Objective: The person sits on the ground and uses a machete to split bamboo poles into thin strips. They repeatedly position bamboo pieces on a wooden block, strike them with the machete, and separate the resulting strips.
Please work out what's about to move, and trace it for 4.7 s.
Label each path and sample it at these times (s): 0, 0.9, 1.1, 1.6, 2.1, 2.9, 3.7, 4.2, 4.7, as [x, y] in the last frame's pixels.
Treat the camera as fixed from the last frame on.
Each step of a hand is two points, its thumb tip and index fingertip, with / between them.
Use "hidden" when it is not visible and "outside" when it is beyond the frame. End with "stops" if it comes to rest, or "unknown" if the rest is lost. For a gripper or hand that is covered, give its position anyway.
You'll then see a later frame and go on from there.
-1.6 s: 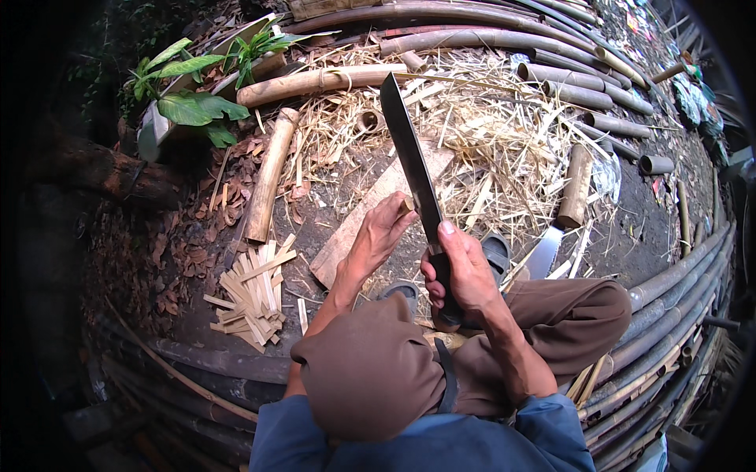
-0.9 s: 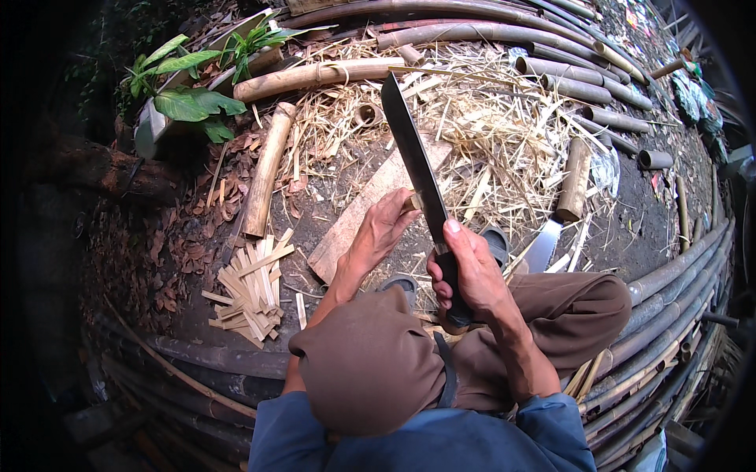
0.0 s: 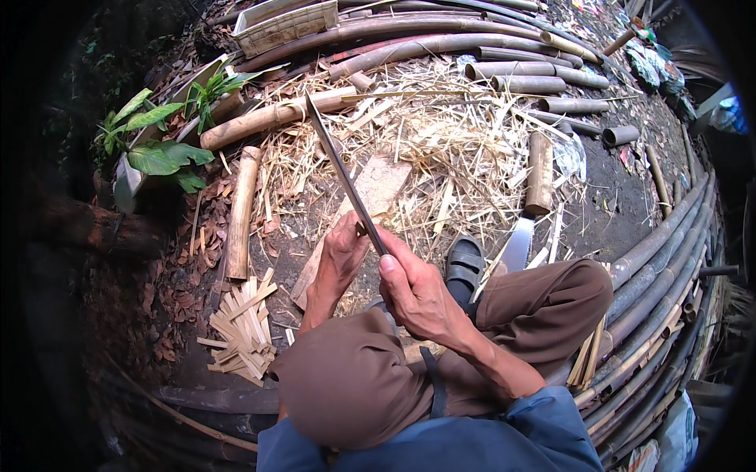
black-handled machete: [364, 218] [375, 269] [380, 264] [397, 242] [379, 227] [369, 233] [369, 234] [358, 222] [370, 233]
short brown bamboo slat: [360, 228] [316, 247] [325, 269] [261, 241] [315, 220] hidden [358, 237] stops
left hand: [367, 233]/[368, 226] [269, 248]/[285, 252] [254, 272]/[302, 269] [268, 221]/[262, 211] [289, 220]/[322, 216] unknown
right hand: [386, 259]/[375, 228] [383, 281]/[387, 294] [387, 277]/[395, 287] [399, 253]/[397, 261] [394, 252]/[383, 233] [388, 248]/[370, 263] [386, 250]/[366, 256] [377, 262]/[366, 238] [391, 241]/[377, 265]

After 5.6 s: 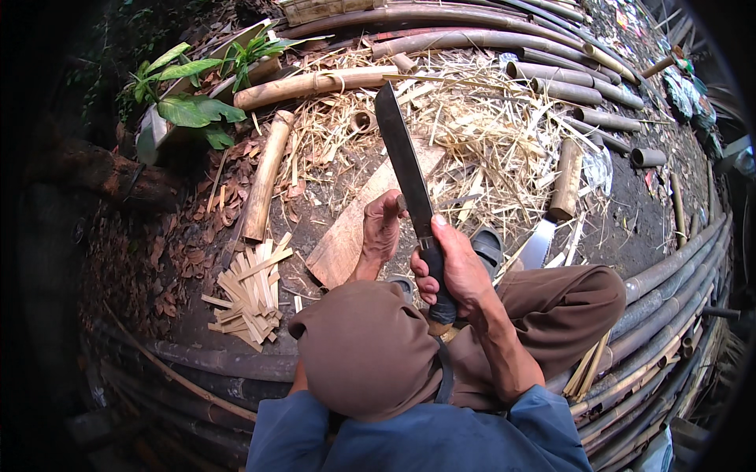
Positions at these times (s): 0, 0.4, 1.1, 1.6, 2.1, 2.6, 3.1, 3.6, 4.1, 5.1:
black-handled machete: [417, 201] [409, 196] [390, 193] [370, 226] [396, 240] [453, 198] [456, 209] [422, 196] [412, 197] [405, 196]
short brown bamboo slat: [400, 204] [399, 203] [385, 203] [353, 213] [340, 206] [357, 243] [341, 176] [374, 190] [397, 208] [397, 206]
dark bamboo skin strip: hidden hidden hidden [365, 204] [352, 192] [344, 185] stops
left hand: [387, 199]/[405, 210] [383, 199]/[403, 212] [382, 201]/[397, 201] [308, 204]/[326, 218] [279, 195]/[299, 203] [336, 252]/[342, 249] [340, 167]/[341, 157] [354, 182]/[383, 194] [385, 202]/[402, 214] [389, 200]/[405, 206]
right hand: [438, 214]/[409, 224] [424, 221]/[401, 210] [403, 228]/[403, 196] [377, 247]/[380, 255] [403, 252]/[400, 266] [443, 209]/[446, 207] [452, 232]/[459, 206] [437, 219]/[419, 204] [430, 219]/[420, 250] [424, 231]/[411, 204]

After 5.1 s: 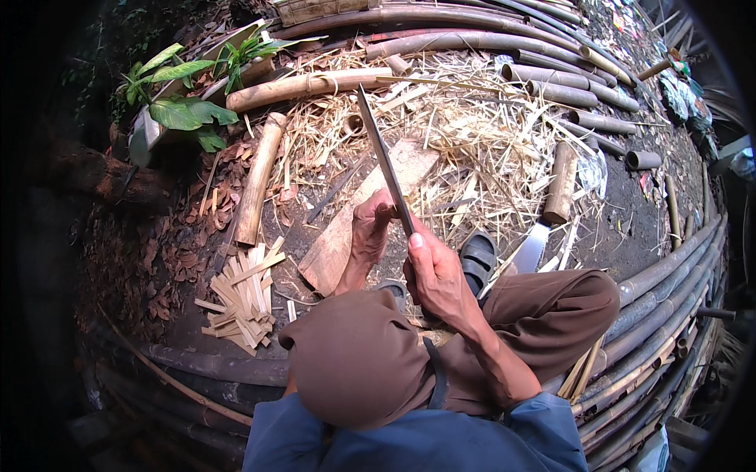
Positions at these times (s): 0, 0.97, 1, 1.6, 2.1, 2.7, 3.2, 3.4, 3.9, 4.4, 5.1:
black-handled machete: [399, 203] [391, 201] [396, 205] [414, 169] [437, 175] [428, 193] [436, 197] [439, 204] [433, 202] [417, 201] [397, 198]
short brown bamboo slat: [391, 212] [394, 207] [400, 209] [401, 188] [421, 182] [425, 170] [410, 189] [421, 171] [423, 170] [352, 190] [345, 202]
short pale bamboo strip: hidden hidden hidden hidden hidden hidden [457, 145] [449, 142] [453, 144] [414, 172] [401, 164]
left hand: [383, 206]/[399, 212] [326, 207]/[332, 189] [326, 205]/[332, 188] [438, 149]/[427, 140] [471, 152]/[453, 150] [461, 153]/[444, 152] [407, 204]/[397, 201] [410, 171]/[403, 155] [430, 179]/[422, 150] [342, 193]/[342, 187] [337, 207]/[333, 199]
right hand: [418, 239]/[406, 211] [409, 228]/[406, 204] [409, 230]/[408, 209] [410, 195]/[413, 190] [437, 198]/[437, 204] [428, 210]/[429, 216] [435, 214]/[436, 219] [436, 216]/[441, 224] [434, 218]/[437, 216] [420, 222]/[416, 219] [399, 220]/[405, 229]

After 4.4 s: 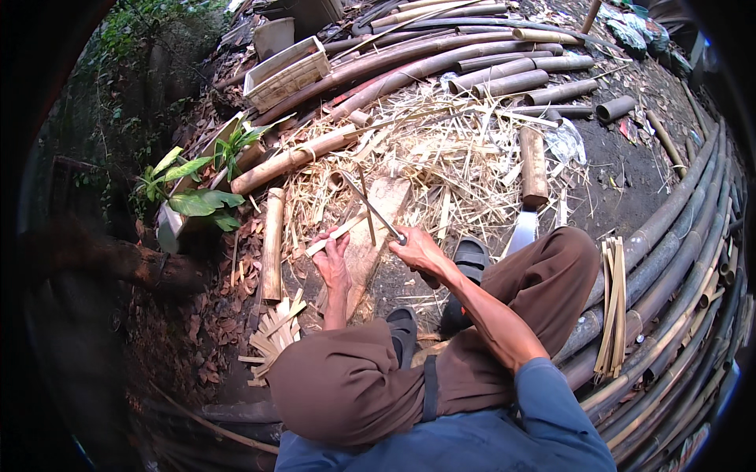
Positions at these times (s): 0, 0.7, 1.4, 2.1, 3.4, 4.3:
black-handled machete: [389, 227] [373, 229] [358, 234] [377, 259] [383, 253] [358, 264]
short brown bamboo slat: [337, 234] [334, 245] [310, 246] [319, 259] [307, 251] [331, 257]
short pale bamboo strip: [366, 203] [363, 202] [329, 185] [349, 214] [358, 253] [358, 253]
left hand: [329, 238]/[328, 233] [323, 248]/[320, 243] [343, 303]/[345, 299] [345, 245]/[319, 223] [277, 247]/[290, 241] [304, 250]/[320, 254]
right hand: [395, 243]/[394, 242] [379, 246]/[388, 253] [364, 247]/[374, 250] [383, 272]/[393, 274] [390, 268]/[403, 276] [368, 274]/[375, 279]

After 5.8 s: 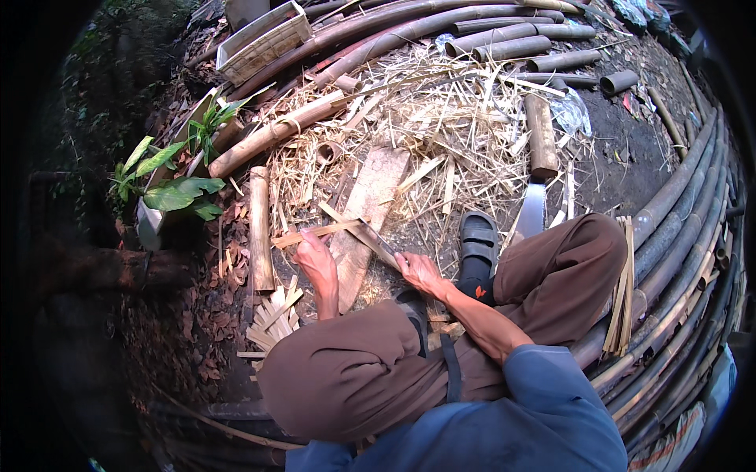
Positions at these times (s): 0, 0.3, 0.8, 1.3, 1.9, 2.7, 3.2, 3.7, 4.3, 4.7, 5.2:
black-handled machete: [384, 254] [389, 251] [398, 246] [398, 246] [398, 246] [398, 246] [398, 246] [398, 246] [402, 253] [496, 139] [537, 196]
short brown bamboo slat: [317, 232] [305, 241] [344, 233] [488, 114] [622, 285] hidden hidden hidden hidden hidden hidden
short pale bamboo strip: [354, 231] [354, 231] [354, 231] [354, 231] [354, 231] [340, 264] [337, 264] [285, 139] [299, 115] stops
left hand: [306, 228]/[317, 233] [277, 242]/[294, 236] [331, 226]/[335, 211] [282, 181]/[320, 163] [369, 269]/[371, 265] [323, 251]/[331, 248] [298, 251]/[317, 248] [317, 259]/[318, 253] [332, 280]/[335, 278] [378, 281]/[380, 278] [348, 215]/[349, 210]
right hand: [399, 255]/[405, 264] [374, 247]/[379, 215] [377, 253]/[389, 267] [560, 213]/[553, 227] [655, 274]/[661, 267] [396, 277]/[383, 269] [385, 287]/[396, 283] [312, 212]/[319, 189] [410, 276]/[421, 259] [522, 168]/[525, 165] [553, 215]/[558, 225]

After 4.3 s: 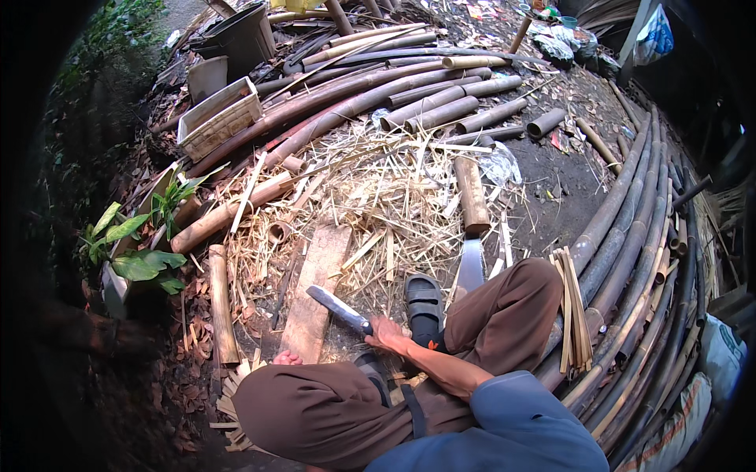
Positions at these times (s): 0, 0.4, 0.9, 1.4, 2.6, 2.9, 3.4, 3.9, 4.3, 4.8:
black-handled machete: [354, 319] [418, 208] [470, 249] [495, 269] [492, 269] [493, 268] [493, 273] [494, 272] [487, 273] [487, 273]
long thin bamboo strip: [348, 158] [348, 158] [348, 158] [348, 158] [420, 146] [409, 131] [450, 154] [439, 123] [426, 155] [426, 155]
left hand: [293, 350]/[295, 347] [336, 346]/[338, 343] [301, 287]/[301, 283] [298, 187]/[298, 173] [327, 217]/[321, 215] [315, 178]/[319, 181] [362, 210]/[364, 215] [373, 165]/[365, 152] [354, 224]/[342, 207] [354, 242]/[337, 226]
right hand: [366, 339]/[374, 323] [446, 229]/[451, 225] [493, 262]/[500, 270] [489, 290]/[496, 294] [483, 289]/[494, 294] [484, 289]/[494, 294] [485, 290]/[496, 293] [486, 289]/[496, 291] [479, 200]/[483, 203] [420, 128]/[423, 115]

